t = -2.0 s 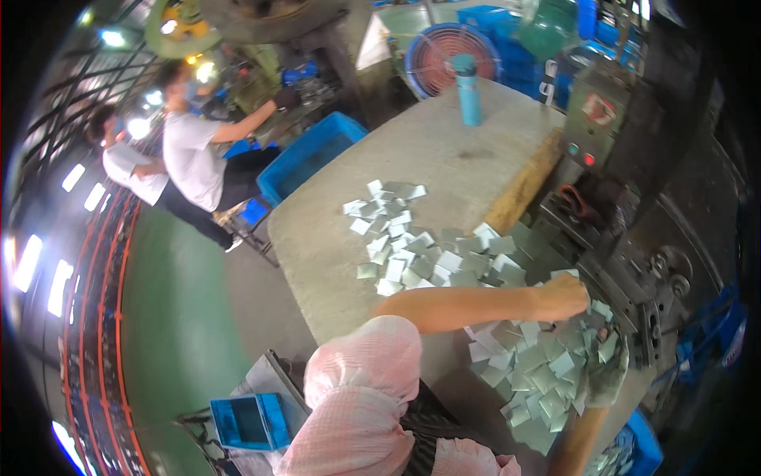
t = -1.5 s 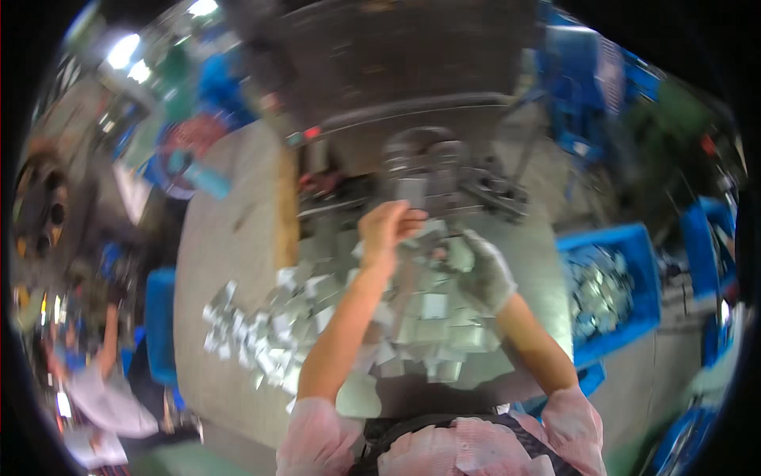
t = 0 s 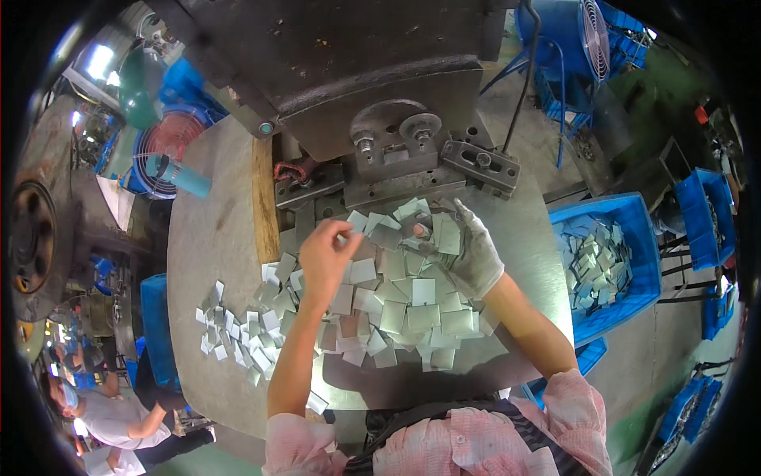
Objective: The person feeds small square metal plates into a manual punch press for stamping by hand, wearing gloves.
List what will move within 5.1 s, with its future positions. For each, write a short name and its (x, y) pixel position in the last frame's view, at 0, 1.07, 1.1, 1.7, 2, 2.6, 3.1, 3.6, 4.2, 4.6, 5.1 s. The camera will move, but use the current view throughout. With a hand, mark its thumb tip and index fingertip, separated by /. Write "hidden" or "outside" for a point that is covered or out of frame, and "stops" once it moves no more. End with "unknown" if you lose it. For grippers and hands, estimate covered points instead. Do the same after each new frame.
square metal plate: (354, 223) (397, 166) (397, 165) (398, 169) hidden hidden hidden hidden hidden hidden hidden
left hand: (361, 234)/(351, 228) (384, 177)/(387, 183) (385, 174)/(387, 179) (386, 166)/(387, 169) (409, 226)/(405, 233) (350, 215)/(339, 213) (387, 166)/(388, 170) (384, 163)/(389, 170) (380, 231)/(369, 227) (389, 167)/(392, 171) (387, 163)/(390, 168)
right hand: (435, 237)/(429, 208) (460, 210)/(440, 211) (461, 208)/(441, 212) (461, 209)/(439, 211) (450, 213)/(430, 208) (457, 210)/(431, 210) (457, 209)/(431, 211) (464, 206)/(434, 211) (431, 236)/(432, 208) (462, 208)/(437, 206) (463, 207)/(435, 206)

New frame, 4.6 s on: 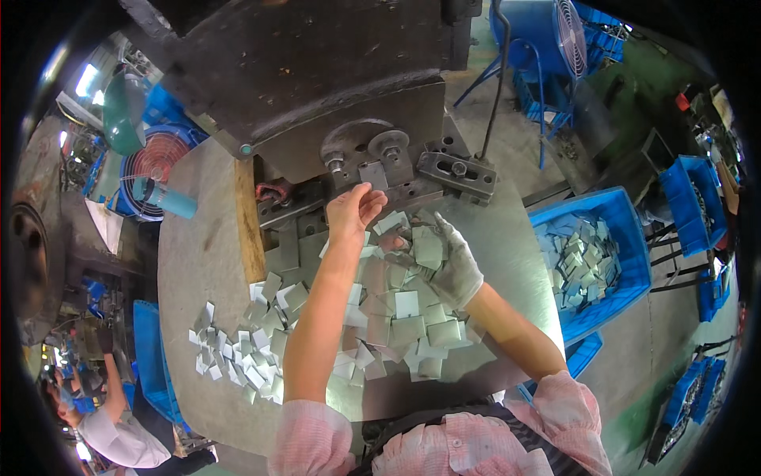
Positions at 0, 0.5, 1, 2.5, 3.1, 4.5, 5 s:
square metal plate: hidden hidden hidden (366, 242) (367, 219) hidden hidden
left hand: (367, 182)/(370, 186) (365, 178)/(368, 183) (352, 305)/(347, 281) (374, 254)/(357, 237) (364, 225)/(360, 219) (382, 245)/(362, 235) (362, 198)/(353, 195)
right hand: (441, 218)/(415, 218) (441, 217)/(414, 219) (432, 233)/(416, 220) (446, 221)/(419, 220) (447, 221)/(420, 221) (439, 217)/(409, 215) (441, 219)/(420, 220)

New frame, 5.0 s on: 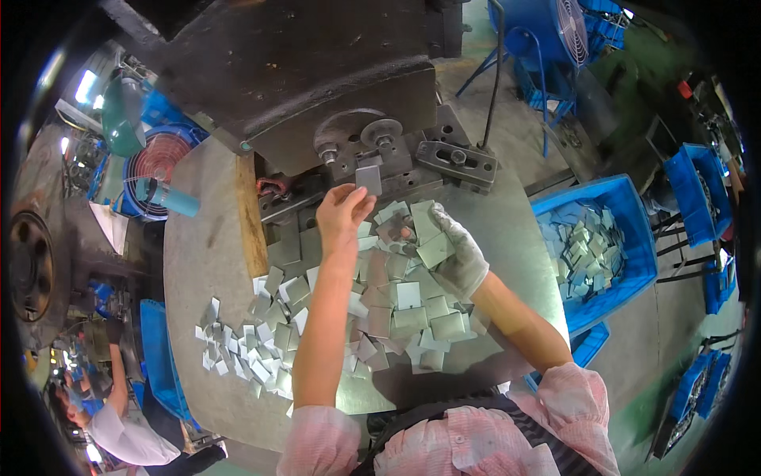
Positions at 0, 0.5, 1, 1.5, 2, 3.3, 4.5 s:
square metal plate: (369, 181) (371, 165) (375, 167) hidden hidden hidden hidden
square metal plate: hidden hidden hidden hidden (366, 241) (384, 182) hidden
left hand: (362, 189)/(353, 186) (368, 168)/(352, 179) (372, 171)/(360, 176) (379, 282)/(376, 251) (361, 245)/(350, 239) (375, 189)/(377, 195) (365, 272)/(363, 250)
right hand: (440, 208)/(420, 210) (438, 215)/(422, 211) (445, 204)/(418, 209) (443, 208)/(411, 211) (445, 207)/(417, 209) (445, 205)/(415, 207) (585, 250)/(599, 230)

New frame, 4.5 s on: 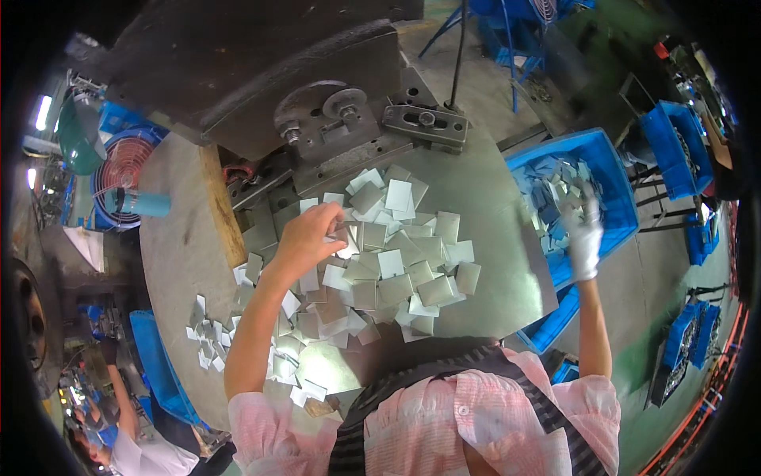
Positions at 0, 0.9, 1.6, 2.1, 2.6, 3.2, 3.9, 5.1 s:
square metal plate: (346, 233) hidden (323, 155) (340, 141) (367, 156) (419, 208) (420, 214) (401, 197)
square metal plate: hidden hidden hidden hidden hidden hidden (337, 249) (354, 146)
left hand: (343, 245)/(339, 224) (301, 248)/(303, 255) (319, 170)/(326, 172) (334, 146)/(339, 152) (348, 168)/(351, 176) (361, 291)/(350, 274) (342, 263)/(330, 246) (342, 160)/(335, 159)
right hand: (564, 204)/(577, 184) (381, 321)/(354, 319) (429, 246)/(426, 210) (422, 249)/(414, 224) (400, 162)/(376, 163) (423, 179)/(400, 181) (423, 184)/(403, 188) (409, 168)/(385, 170)

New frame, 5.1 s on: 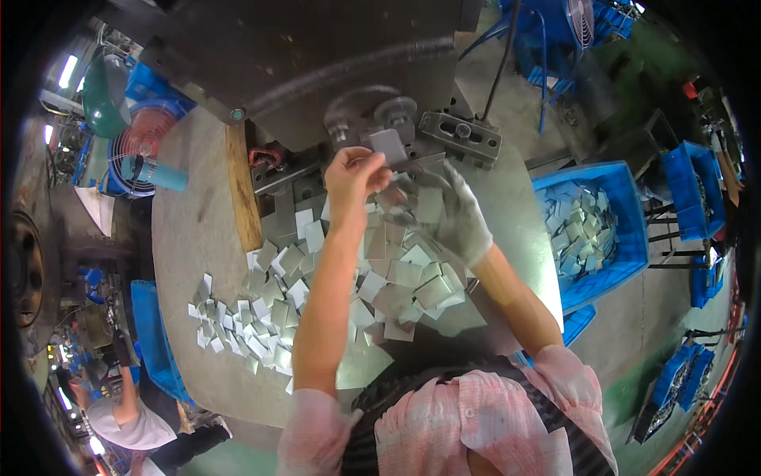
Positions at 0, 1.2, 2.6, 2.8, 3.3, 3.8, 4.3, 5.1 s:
square metal plate: (388, 148) (441, 214) hidden hidden hidden hidden hidden hidden
square metal plate: hidden (373, 137) (435, 217) (436, 217) (419, 199) hidden hidden hidden
square metal plate: hidden hidden (374, 138) (373, 137) (400, 169) (446, 207) (441, 213) (439, 212)
left hand: (374, 159)/(367, 157) (366, 145)/(367, 149) (366, 145)/(368, 152) (366, 144)/(369, 151) (381, 185)/(381, 187) (390, 282)/(390, 263) (357, 152)/(362, 154) (362, 145)/(365, 147)
right hand: (442, 177)/(417, 176) (455, 184)/(428, 186) (449, 183)/(425, 183) (450, 183)/(425, 183) (413, 189)/(398, 173) (467, 173)/(438, 171) (459, 179)/(431, 177) (458, 175)/(428, 174)

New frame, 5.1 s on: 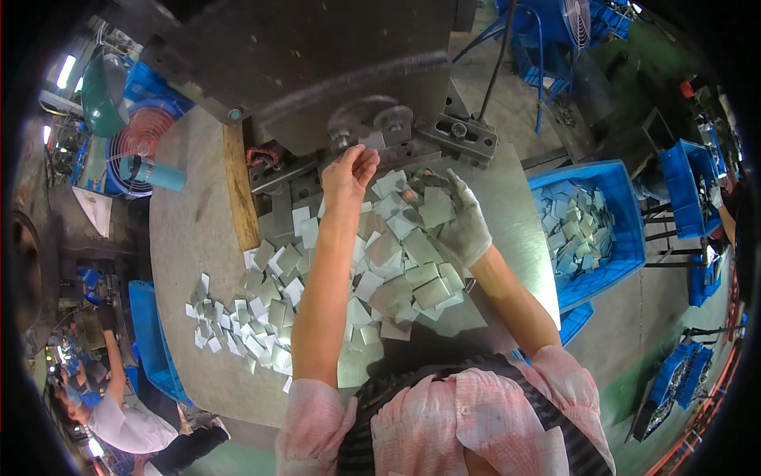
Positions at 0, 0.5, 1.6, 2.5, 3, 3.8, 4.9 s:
square metal plate: (372, 143) (444, 193) (430, 200) hidden hidden hidden hidden
square metal plate: hidden hidden (374, 146) (436, 214) (436, 216) (435, 217) hidden
square metal plate: hidden hidden hidden (367, 228) (365, 140) (370, 135) (434, 213)
left hand: (358, 144)/(361, 147) (400, 232)/(392, 221) (360, 140)/(364, 147) (363, 239)/(351, 223) (364, 150)/(349, 154) (366, 142)/(350, 149) (354, 149)/(358, 155)
right hand: (454, 173)/(424, 173) (468, 175)/(448, 164) (459, 173)/(432, 172) (411, 222)/(409, 187) (448, 186)/(424, 178) (451, 180)/(426, 177) (430, 192)/(416, 177)

